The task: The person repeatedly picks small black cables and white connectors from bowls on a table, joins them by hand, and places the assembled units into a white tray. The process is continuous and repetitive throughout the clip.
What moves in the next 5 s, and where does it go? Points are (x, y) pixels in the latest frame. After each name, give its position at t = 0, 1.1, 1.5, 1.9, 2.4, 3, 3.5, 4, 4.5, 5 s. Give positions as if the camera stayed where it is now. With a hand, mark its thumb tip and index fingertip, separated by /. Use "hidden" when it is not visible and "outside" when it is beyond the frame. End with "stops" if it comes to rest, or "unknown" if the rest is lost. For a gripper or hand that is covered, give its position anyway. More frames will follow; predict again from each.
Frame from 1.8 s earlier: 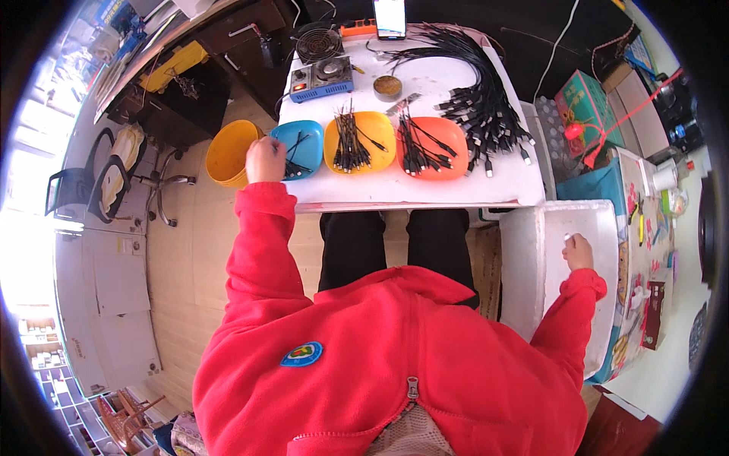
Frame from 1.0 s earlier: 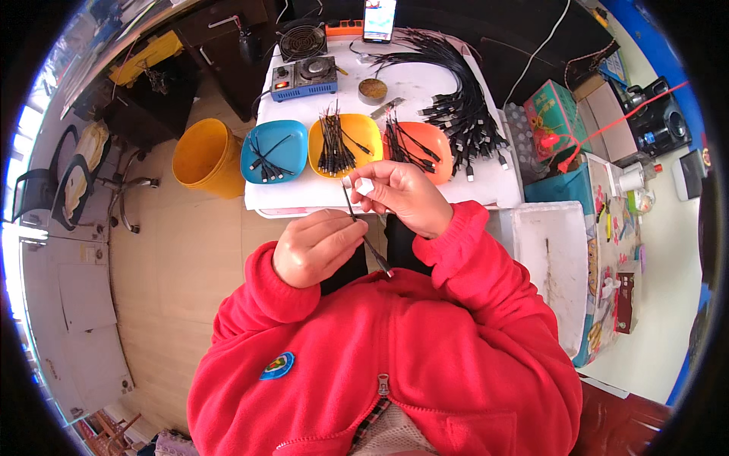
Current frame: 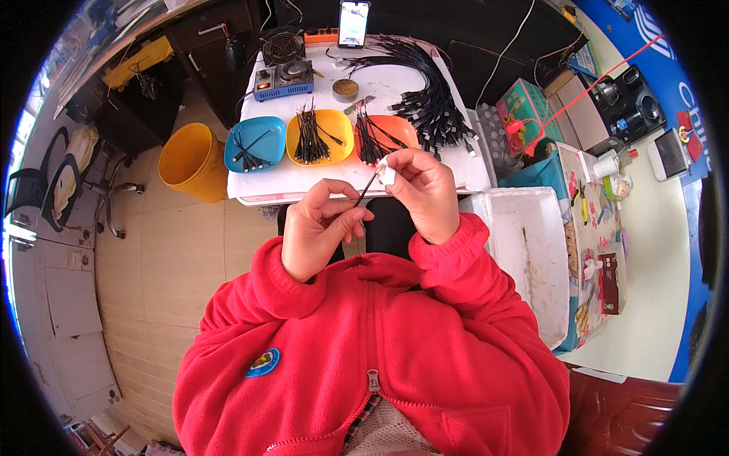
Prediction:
short black cable: (363, 193) (363, 193) (363, 195) (317, 180) (296, 186) (306, 184) (332, 208) (355, 185) (357, 183) (361, 185)
short black cable: hidden hidden hidden hidden (321, 135) (336, 172) (336, 198) (357, 182) (359, 182) (362, 185)
left hand: (358, 209)/(354, 197) (357, 197)/(365, 198) (355, 198)/(362, 197) (315, 183)/(319, 179) (294, 173)/(297, 172) (299, 152)/(302, 149) (335, 165)/(341, 161) (351, 178)/(358, 180) (350, 180)/(360, 184) (352, 184)/(362, 186)
right hand: (386, 179)/(384, 166) (399, 173)/(397, 162) (374, 183)/(371, 180) (347, 149)/(346, 148) (319, 139)/(326, 140) (329, 154)/(335, 154) (354, 183)/(359, 179) (364, 175)/(365, 167) (370, 175)/(368, 168) (370, 176)/(368, 171)

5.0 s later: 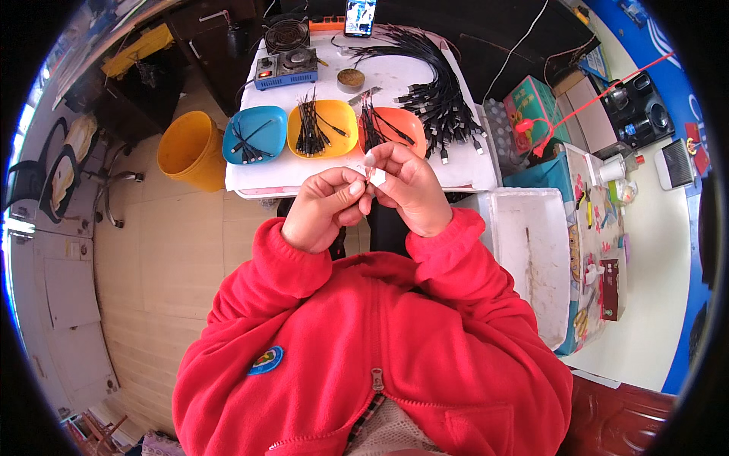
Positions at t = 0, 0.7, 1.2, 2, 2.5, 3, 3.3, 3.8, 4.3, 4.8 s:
short black cable: (366, 182) (338, 162) (349, 184) (378, 184) (388, 193) (375, 181) (375, 185) (350, 168) (359, 181) (360, 221)
short black cable: (367, 182) (339, 161) (352, 184) (378, 184) (388, 193) (375, 181) (375, 185) (351, 168) (359, 181) (360, 221)
short black cable: hidden (378, 134) (362, 154) (381, 180) (389, 192) (375, 181) (375, 185) (353, 168) (360, 181) (362, 221)
long black USB cable: hidden hidden hidden hidden hidden hidden (457, 90) (352, 177) (362, 182) (356, 240)
left hand: (356, 181)/(366, 184) (336, 166)/(345, 166) (347, 147)/(357, 138) (372, 184)/(385, 188) (380, 198)/(393, 199) (370, 184)/(376, 189) (370, 188)/(378, 195) (347, 126)/(364, 133) (352, 185)/(365, 192) (365, 178)/(386, 175)
right hand: (375, 174)/(373, 168) (383, 138)/(387, 136) (370, 170)/(378, 166) (395, 173)/(392, 163) (393, 176)/(385, 172) (456, 91)/(460, 96) (460, 86)/(465, 93) (368, 214)/(376, 205) (410, 152)/(397, 146) (393, 170)/(388, 163)

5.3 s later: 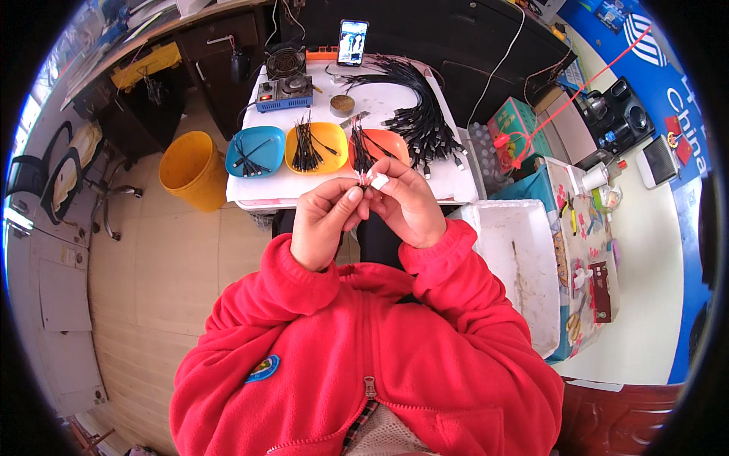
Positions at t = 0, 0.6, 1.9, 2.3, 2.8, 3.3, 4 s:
short black cable: (363, 188) (372, 202) (355, 209) (371, 232) (302, 212) (377, 223) (372, 222)
short black cable: (363, 188) (372, 202) (355, 209) (371, 232) (302, 212) (377, 223) (372, 222)
short black cable: (363, 188) (372, 202) (355, 209) (371, 232) (302, 212) (377, 223) (372, 222)
long black USB cable: (363, 188) (372, 202) (355, 209) (371, 232) (374, 227) (377, 223) (372, 222)
left hand: (357, 191)/(370, 193) (362, 205)/(374, 212) (349, 216)/(358, 223) (362, 235)/(368, 244) (361, 239)/(370, 226) (364, 233)/(370, 223) (362, 227)/(367, 221)
right hand: (378, 178)/(369, 173) (375, 186)/(365, 183) (400, 181)/(396, 187) (391, 234)/(385, 223) (385, 227)/(383, 232) (389, 227)/(388, 216) (380, 225)/(384, 216)

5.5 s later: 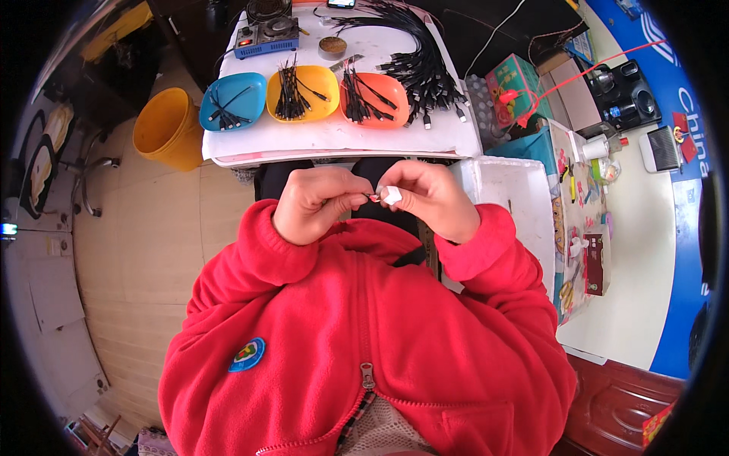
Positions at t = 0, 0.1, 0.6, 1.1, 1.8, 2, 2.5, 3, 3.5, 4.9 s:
short black cable: (372, 197) (369, 195) (371, 198) (378, 206) (370, 173) hidden hidden hidden hidden hidden
short black cable: (372, 197) (369, 195) (371, 198) (378, 206) (370, 173) hidden hidden hidden hidden hidden
short black cable: (372, 197) (369, 195) (371, 198) (378, 206) (370, 173) hidden hidden hidden hidden hidden
long black USB cable: (372, 197) (369, 195) (371, 198) (378, 206) (370, 173) (300, 125) (264, 151) (256, 152) (242, 143) (275, 27)
left hand: (360, 197)/(367, 193) (360, 198)/(366, 194) (361, 200)/(369, 197) (367, 203)/(379, 204) (362, 174)/(373, 170) (334, 86)/(337, 84) (326, 49)/(326, 48) (323, 51)/(322, 51) (289, 35)/(288, 32) (275, 28)/(277, 21)
right hand: (386, 196)/(382, 189) (393, 196)/(394, 178) (390, 197)/(384, 188) (389, 209)/(392, 199) (380, 173)/(383, 163) (383, 148)/(380, 142) (333, 218)/(329, 219) (335, 220)/(330, 220) (331, 216)/(332, 219) (332, 212)/(330, 212)

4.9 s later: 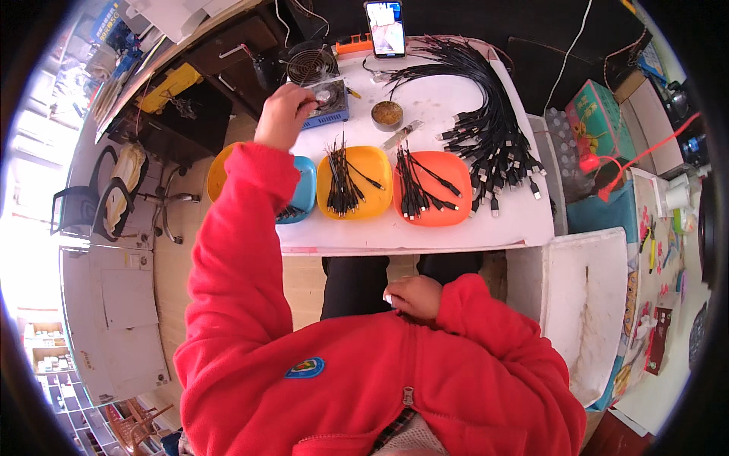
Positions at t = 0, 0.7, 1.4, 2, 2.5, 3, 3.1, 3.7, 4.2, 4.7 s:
short black cable: hidden (509, 323) (531, 269) hidden hidden hidden hidden hidden hidden hidden
short black cable: hidden (509, 323) (531, 269) hidden hidden hidden hidden hidden hidden hidden
short black cable: hidden (509, 323) (531, 269) hidden hidden hidden hidden hidden hidden hidden
long black USB cable: (312, 105) (521, 312) (531, 269) hidden hidden hidden hidden hidden hidden hidden
short black cable: hidden hidden hidden hidden hidden hidden hidden (295, 177) (281, 169) (288, 229)
left hand: (312, 106)/(312, 98) (381, 338)/(383, 283) (347, 231)/(354, 218) (331, 137)/(339, 125) (374, 26)/outside outside outside (294, 183)/(288, 178) (286, 160)/(284, 157) (280, 188)/(287, 182)
right hand: (390, 299)/(390, 297) (492, 345)/(495, 308) (526, 287)/(529, 295) (542, 277)/(545, 275) (576, 289)/(574, 282) (578, 289)/(577, 282) (582, 290)/(582, 286) (383, 202)/(392, 202) (354, 165)/(364, 168) (352, 152)/(356, 151)

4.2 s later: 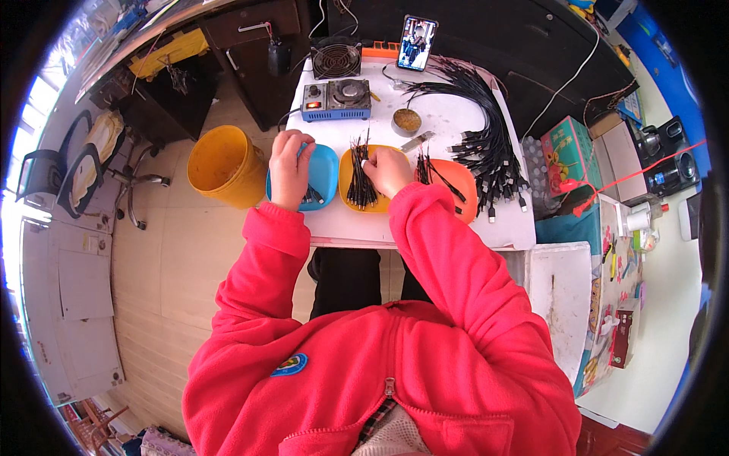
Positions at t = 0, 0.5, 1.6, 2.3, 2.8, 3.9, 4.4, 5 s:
short black cable: (303, 154) (325, 211) (421, 254) (425, 282) (430, 266) (419, 249) (426, 242) (438, 260)
short black cable: (367, 166) (386, 166) (425, 253) (429, 278) (431, 265) (421, 252) (427, 241) (440, 259)
short black cable: hidden hidden hidden hidden hidden (426, 231) (433, 237) (442, 258)
left hand: (310, 146)/(308, 143) (322, 169)/(331, 165) (416, 255)/(424, 254) (421, 268)/(432, 278) (421, 269)/(436, 270) (407, 213)/(420, 206) (422, 243)/(431, 232) (430, 258)/(442, 268)
right hand: (366, 163)/(373, 167) (390, 148)/(392, 149) (440, 262)/(444, 255) (448, 261)/(438, 253) (443, 260)/(414, 249) (429, 235)/(440, 231) (448, 240)/(451, 231) (451, 245)/(444, 239)

